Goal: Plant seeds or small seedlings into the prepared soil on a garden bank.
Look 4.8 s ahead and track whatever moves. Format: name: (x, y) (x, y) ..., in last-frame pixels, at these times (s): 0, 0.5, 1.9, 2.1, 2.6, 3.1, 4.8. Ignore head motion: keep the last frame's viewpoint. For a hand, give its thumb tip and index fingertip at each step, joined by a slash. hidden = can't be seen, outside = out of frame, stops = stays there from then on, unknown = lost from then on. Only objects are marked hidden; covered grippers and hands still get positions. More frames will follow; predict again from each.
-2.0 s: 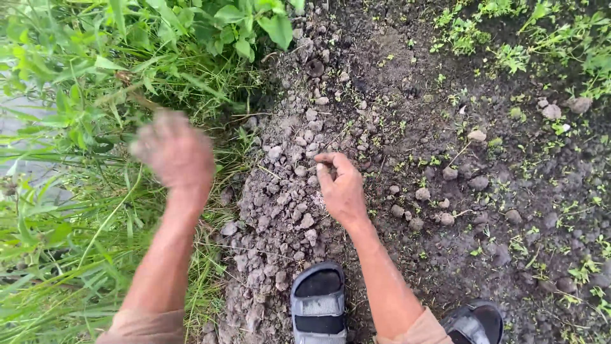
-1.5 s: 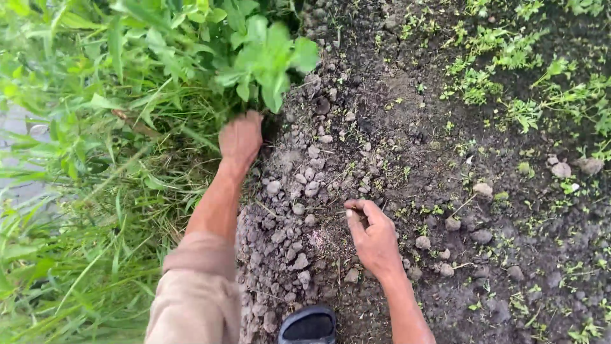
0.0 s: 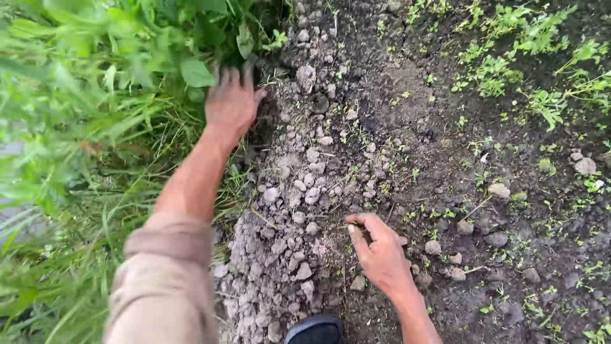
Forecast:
left hand: (262, 89)/(244, 63) (170, 183)/(157, 177) (192, 173)/(178, 174) (274, 152)/(272, 124) (317, 157)/(295, 140) (307, 142)/(302, 150) outside/(494, 306)
right hand: (353, 226)/(351, 220) (362, 220)/(361, 212) (362, 239)/(360, 229) (361, 240)/(357, 231) (365, 176)/(371, 165) (354, 146)/(361, 143) (378, 123)/(381, 106)

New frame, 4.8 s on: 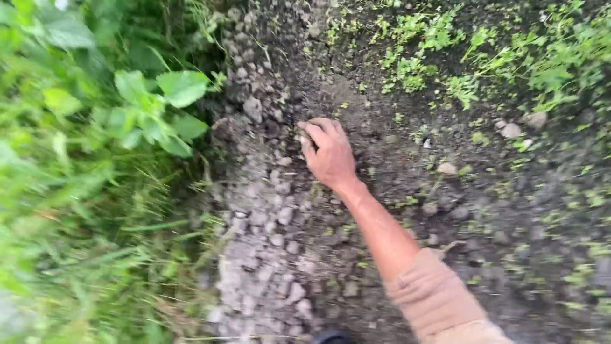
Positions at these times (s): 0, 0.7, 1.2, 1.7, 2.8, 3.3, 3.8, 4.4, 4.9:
left hand: (415, 324)/(395, 273) (258, 120)/(235, 112) (193, 131)/(195, 135) (256, 204)/(237, 178) (278, 67)/(273, 74) (263, 63)/(262, 67) (221, 131)/(218, 145) (313, 251)/(293, 220) (351, 270)/(331, 234)
right hand: (305, 140)/(304, 125) (293, 153)/(291, 139) (297, 167)/(299, 151) (283, 242)/(272, 234) (346, 168)/(343, 159) (347, 160)/(344, 150) (385, 230)/(381, 223) (461, 204)/(466, 195) (446, 199)/(459, 191)

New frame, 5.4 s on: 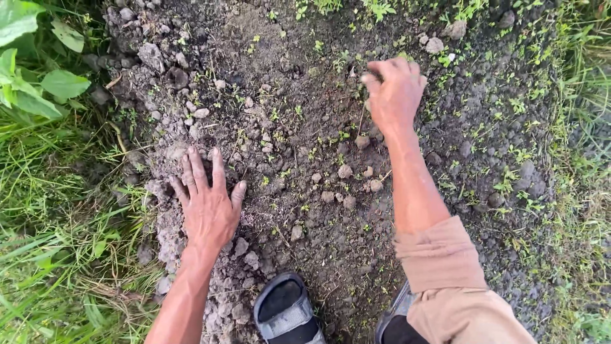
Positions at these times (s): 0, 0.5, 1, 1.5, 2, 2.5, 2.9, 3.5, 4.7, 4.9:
left hand: (244, 181)/(213, 149) (254, 161)/(229, 137) (261, 138)/(246, 112) (229, 129)/(219, 133) (270, 168)/(256, 143) (240, 153)/(236, 149) (253, 166)/(245, 145) (234, 86)/(209, 61) (403, 84)/outside (453, 83)/outside
right hand: (365, 77)/(371, 68) (295, 130)/(297, 118) (304, 127)/(309, 129) (345, 150)/(347, 144) (307, 155)/(312, 153) (290, 165)/(297, 165) (259, 156)/(262, 143) (267, 139)/(276, 142) outside outside

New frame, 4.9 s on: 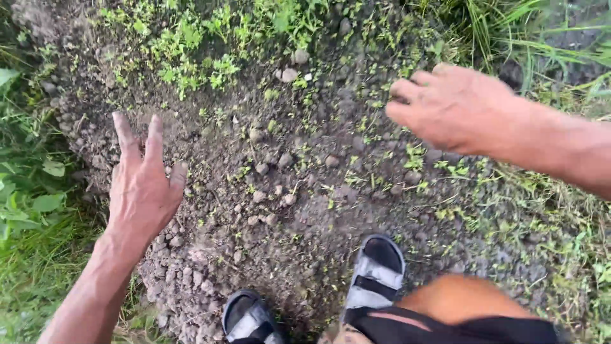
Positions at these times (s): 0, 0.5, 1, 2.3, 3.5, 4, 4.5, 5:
left hand: (182, 161)/(147, 108) (244, 47)/(239, 19) (256, 15)/outside (265, 7)/outside (250, 30)/(243, 16) (262, 54)/(258, 16) (258, 44)/(257, 6) (259, 44)/(259, 10)
right hand: (418, 118)/(408, 109) (400, 50)/(393, 47) (301, 11)/(295, 4) outside (273, 21)/(277, 17) (291, 25)/(292, 22) outside outside

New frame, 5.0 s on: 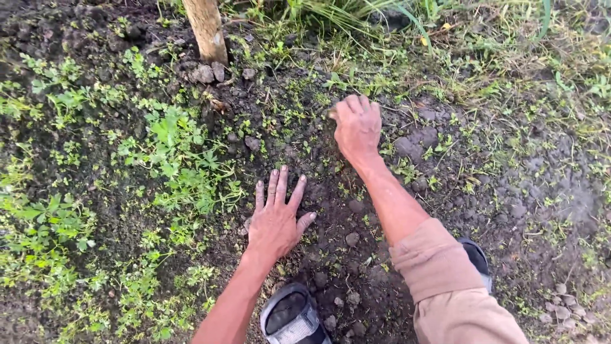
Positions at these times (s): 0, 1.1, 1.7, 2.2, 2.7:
right hand: (331, 111)/(337, 111) (272, 113)/(266, 112) (259, 56)/(272, 52) (383, 108)/(389, 98) unknown

